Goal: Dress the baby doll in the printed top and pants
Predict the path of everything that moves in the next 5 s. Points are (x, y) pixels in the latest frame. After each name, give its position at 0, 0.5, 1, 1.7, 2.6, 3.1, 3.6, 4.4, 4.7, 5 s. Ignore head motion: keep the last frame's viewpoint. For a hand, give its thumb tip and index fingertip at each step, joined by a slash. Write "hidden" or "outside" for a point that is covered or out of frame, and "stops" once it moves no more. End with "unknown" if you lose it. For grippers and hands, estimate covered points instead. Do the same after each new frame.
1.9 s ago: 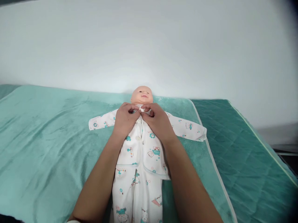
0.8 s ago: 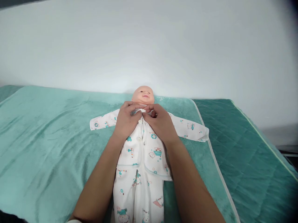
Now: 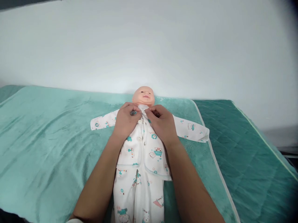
left hand: (138, 113)/(141, 114) (141, 111)/(142, 111) (137, 113)/(146, 110) (141, 111)/(143, 113) (140, 110)/(142, 112) (140, 109)/(141, 112) (140, 111)/(146, 108) (138, 123)/(138, 124) (138, 124)/(139, 125) (138, 124)/(138, 127)
right hand: (148, 110)/(149, 116) (148, 109)/(150, 119) (149, 108)/(152, 121) (148, 110)/(148, 120) (146, 112)/(151, 123) (150, 109)/(147, 119) (148, 111)/(144, 113) (141, 130)/(145, 128) (147, 130)/(149, 133) (145, 127)/(147, 129)

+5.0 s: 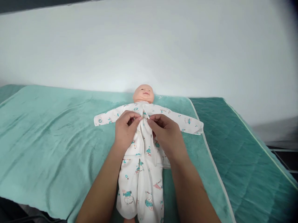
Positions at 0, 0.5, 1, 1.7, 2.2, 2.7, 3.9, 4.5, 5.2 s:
left hand: (141, 117)/(141, 120) (142, 118)/(144, 119) (141, 118)/(141, 121) (141, 119)/(142, 123) (140, 120)/(142, 124) (140, 121)/(141, 123) (140, 120)/(146, 119) (138, 121)/(145, 120) (144, 135)/(142, 137)
right hand: (147, 120)/(148, 122) (145, 119)/(144, 120) (145, 120)/(145, 119) (142, 125)/(144, 120) (143, 126)/(144, 121) (142, 127)/(142, 122) (145, 132)/(148, 131) (146, 136)/(149, 139) (152, 140)/(156, 148)

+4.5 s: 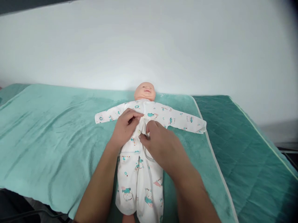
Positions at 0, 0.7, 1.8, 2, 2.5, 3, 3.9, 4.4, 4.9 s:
left hand: (138, 118)/(144, 117) (144, 133)/(141, 134) (143, 131)/(138, 132) (143, 132)/(137, 133) (144, 134)/(139, 133) (142, 134)/(139, 133) (142, 138)/(138, 133) (134, 124)/(130, 127) (123, 113)/(122, 116)
right hand: (146, 134)/(149, 136) (151, 137)/(155, 145) (144, 127)/(147, 140) (144, 129)/(147, 141) (142, 132)/(146, 140) (142, 130)/(146, 139) (145, 132)/(147, 140) (145, 144)/(149, 155) (141, 154)/(136, 155)

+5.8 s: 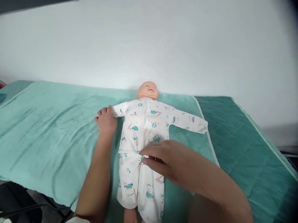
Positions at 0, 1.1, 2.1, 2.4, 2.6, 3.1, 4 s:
white printed baby top: (145, 126) (147, 129) (151, 175) stops
white printed baby pants: (141, 183) (141, 183) (141, 183) (141, 183) (141, 183) (141, 183) (136, 190)
left hand: (111, 118)/(113, 107) (114, 120)/(119, 107) (120, 189)/(122, 187) (121, 185)/(121, 181) (121, 186)/(121, 183) (119, 189)/(121, 186) (112, 210)/(115, 205)
right hand: (146, 157)/(153, 169) (179, 120)/(187, 115) outside/(159, 207) (160, 222)/(164, 204) (162, 222)/(166, 203) outside/(161, 207) outside

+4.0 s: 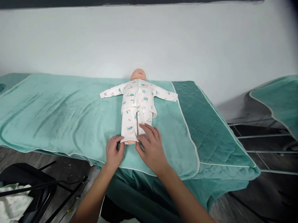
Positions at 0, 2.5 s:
bundle of white clothes: (14, 202) (132, 120)
left hand: (122, 141)/(124, 139) (146, 128)/(143, 117)
right hand: (139, 141)/(136, 140) (132, 144)/(139, 113)

